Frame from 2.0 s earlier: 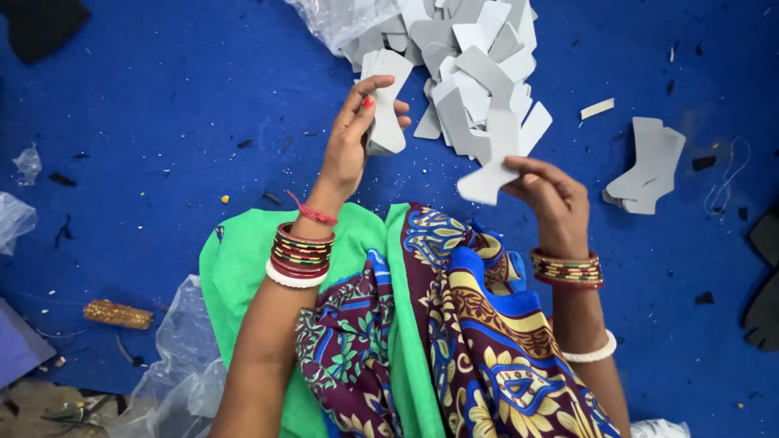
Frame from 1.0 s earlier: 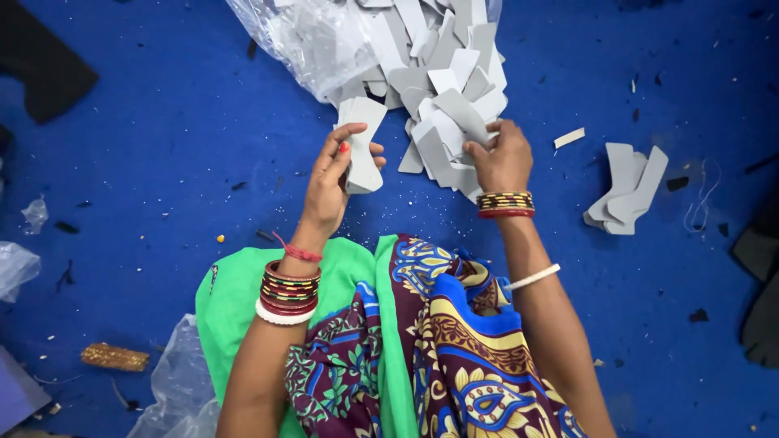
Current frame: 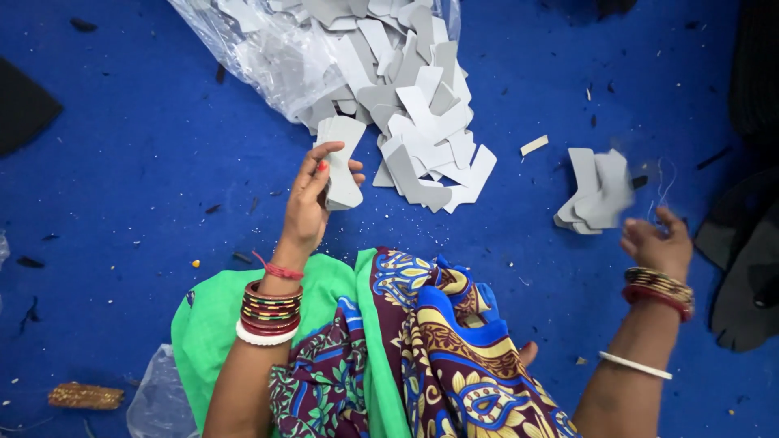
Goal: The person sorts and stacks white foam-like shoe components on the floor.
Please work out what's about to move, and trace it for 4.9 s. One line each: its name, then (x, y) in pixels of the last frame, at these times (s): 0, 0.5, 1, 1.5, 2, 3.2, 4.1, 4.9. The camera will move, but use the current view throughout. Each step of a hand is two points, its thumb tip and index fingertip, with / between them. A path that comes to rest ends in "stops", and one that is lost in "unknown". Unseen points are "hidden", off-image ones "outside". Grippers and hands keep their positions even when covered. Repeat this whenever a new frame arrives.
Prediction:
stack of white foam pieces: (341, 162) (334, 161) (339, 161) (357, 163) (330, 157) (352, 169) (335, 166) (348, 168)
white foam shoe piece: (410, 181) (410, 181) (440, 176) (398, 162) hidden hidden hidden hidden
white foam shoe piece: hidden hidden hidden (440, 154) (440, 167) (604, 189) hidden hidden
white foam shoe piece: (476, 178) (476, 178) (476, 178) (476, 178) (476, 178) (481, 188) (607, 190) (607, 190)
left hand: (323, 164)/(340, 146) (317, 163)/(333, 144) (324, 163)/(340, 146) (340, 167)/(358, 145) (331, 164)/(334, 152) (349, 177)/(362, 163) (320, 163)/(338, 151) (326, 159)/(349, 151)
right hand: (633, 218)/(661, 204) (457, 193)/(457, 183) (449, 209)/(455, 194) (409, 202)/(407, 189) (429, 196)/(449, 174) (486, 188)/(493, 184) (426, 180)/(433, 161) (428, 206)/(423, 182)

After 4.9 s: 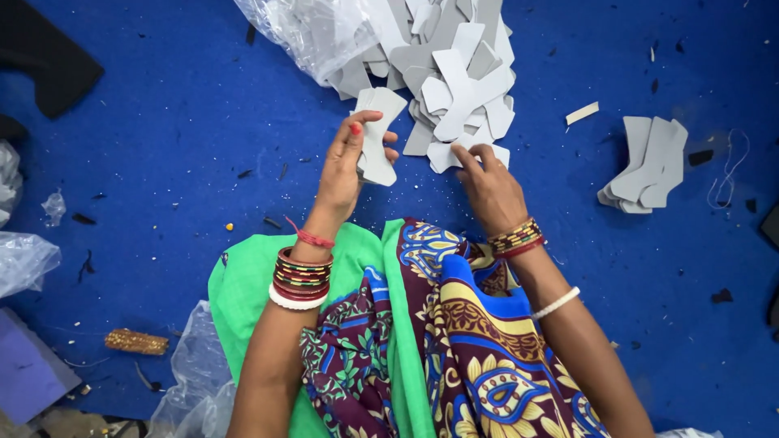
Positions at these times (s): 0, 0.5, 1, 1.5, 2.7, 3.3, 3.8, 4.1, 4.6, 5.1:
white foam shoe piece: (463, 156) (476, 144) (392, 126) hidden hidden hidden hidden hidden hidden hidden
white foam shoe piece: hidden (451, 154) (451, 154) (453, 155) (614, 165) stops
white foam shoe piece: (459, 95) (459, 95) (459, 95) (459, 95) (459, 95) (453, 104) (395, 121) (387, 113) (390, 118) hidden
white foam shoe piece: hidden hidden hidden (481, 90) (481, 90) (481, 90) (481, 90) (455, 96) (465, 108) (386, 123)
left hand: (355, 124)/(379, 116) (362, 131)/(385, 118) (387, 145)/(392, 123) (365, 134)/(380, 127) (372, 141)/(375, 112) (368, 140)/(371, 112) (383, 146)/(385, 120) (375, 139)/(376, 117) (373, 135)/(384, 117) (381, 145)/(383, 129)
right hand: (461, 177)/(456, 152) (471, 155)/(482, 147) (417, 201)/(397, 166) (472, 168)/(480, 152) (660, 162)/(710, 136) (468, 133)/(478, 114) (400, 161)/(406, 157) (459, 109)/(472, 86) (474, 122)/(461, 117) (398, 151)/(405, 140)

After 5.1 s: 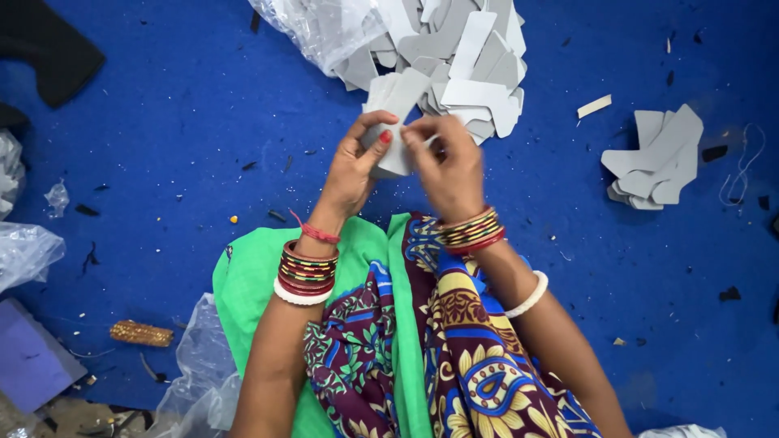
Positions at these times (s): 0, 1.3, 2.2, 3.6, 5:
white foam shoe piece: (486, 99) (396, 117) hidden hidden hidden
white foam shoe piece: hidden (475, 90) (399, 114) hidden hidden
white foam shoe piece: hidden hidden (509, 93) (433, 114) (387, 114)
left hand: (387, 137)/(390, 120) (387, 139)/(384, 108) (381, 131)/(383, 100) (378, 128)/(382, 94) (359, 128)/(371, 113)
right hand: (406, 144)/(413, 132) (502, 90)/(491, 76) (413, 141)/(417, 135) (447, 149)/(442, 140) (449, 126)/(471, 87)

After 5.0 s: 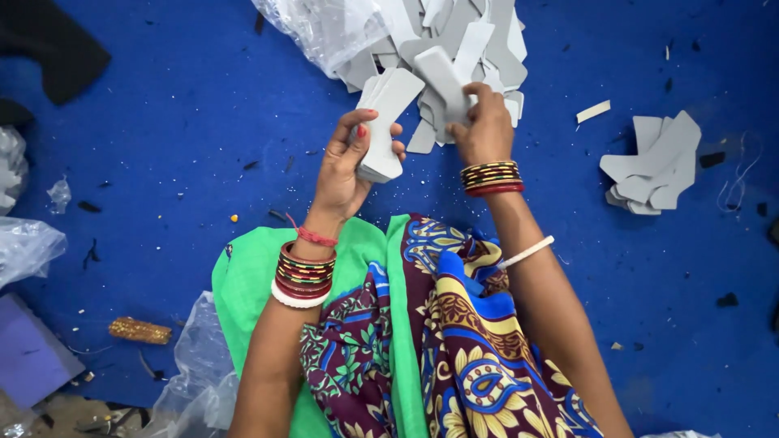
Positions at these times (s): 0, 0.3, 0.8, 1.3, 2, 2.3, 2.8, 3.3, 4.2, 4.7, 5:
stack of white foam pieces: (383, 124) (383, 123) (383, 120) (376, 119) (404, 123) (399, 124) (388, 119) (383, 121) (386, 112) (380, 114) (379, 115)
white foam shoe piece: (446, 84) (447, 110) (689, 159) (690, 153) (690, 153) (690, 153) (690, 153) (690, 153) (690, 153) (690, 153) hidden
white foam shoe piece: hidden (460, 89) (460, 89) (452, 102) (407, 100) hidden hidden hidden hidden hidden hidden
white foam shoe piece: hidden hidden hidden hidden (454, 123) (408, 118) (394, 113) hidden hidden hidden hidden
white foam shoe piece: hidden hidden hidden hidden hidden (473, 69) (471, 67) (467, 59) (554, 102) (575, 110) (695, 130)
left hand: (362, 129)/(374, 114) (362, 130)/(372, 113) (369, 124)/(376, 105) (368, 125)/(372, 108) (397, 133)/(404, 112) (391, 138)/(396, 111) (377, 126)/(383, 111) (378, 127)/(381, 111) (385, 121)/(386, 105) stops
right hand: (450, 130)/(472, 91) (462, 129)/(469, 122) (687, 189)/(709, 179) (464, 129)/(479, 99) (472, 148)/(467, 131) (423, 151)/(424, 139) (453, 113)/(477, 92) (458, 93)/(482, 81) (636, 155)/(636, 147) (571, 131)/(586, 123) (674, 171)/(701, 146)

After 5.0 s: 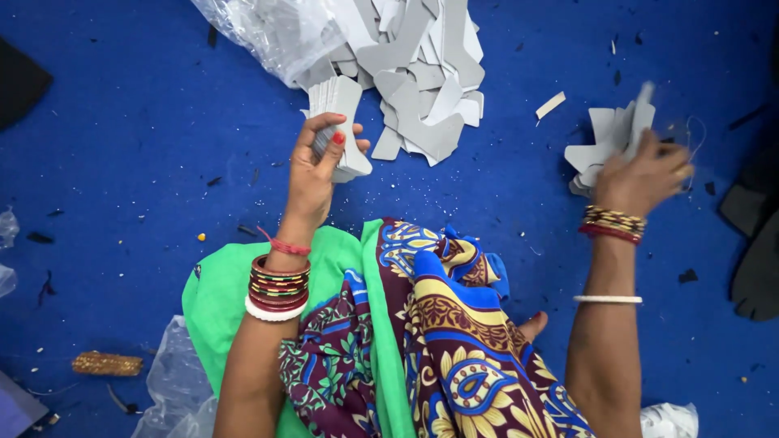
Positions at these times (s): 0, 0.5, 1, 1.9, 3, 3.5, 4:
white foam shoe piece: (640, 122) (628, 132) (628, 132) hidden hidden hidden hidden
white foam shoe piece: (428, 131) (407, 137) (463, 158) (624, 134) hidden hidden hidden
white foam shoe piece: hidden hidden (421, 170) (420, 167) (630, 135) hidden hidden
white foam shoe piece: hidden hidden (434, 138) (434, 138) (448, 142) (607, 140) (602, 142)
right hand: (626, 161)/(648, 136) (417, 165)/(416, 141) (477, 156)/(475, 139) (428, 185)/(424, 160) (457, 160)/(465, 156) (608, 165)/(630, 150) (440, 163)/(433, 142)

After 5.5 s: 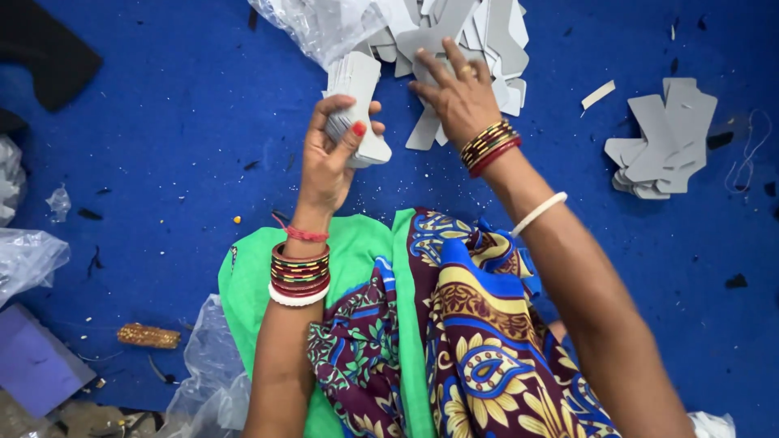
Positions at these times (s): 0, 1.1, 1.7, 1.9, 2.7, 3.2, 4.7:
stack of white foam pieces: (355, 109) (384, 109) (375, 108) (372, 110) (423, 154) (409, 136) (368, 106)
white foam shoe piece: (428, 109) (395, 99) hidden hidden hidden hidden hidden
white foam shoe piece: hidden (477, 116) (451, 119) (451, 121) (434, 122) hidden hidden
left hand: (361, 127)/(352, 101) (389, 131)/(385, 101) (373, 118)/(372, 100) (374, 119)/(373, 101) (424, 162)/(435, 135) (399, 146)/(407, 118) (363, 118)/(357, 96)
right hand: (440, 96)/(414, 85) (405, 121)/(407, 108) (456, 150)/(458, 125) (462, 146)/(468, 139) (470, 144)/(460, 145) (438, 100)/(434, 74) (480, 70)/(495, 57)

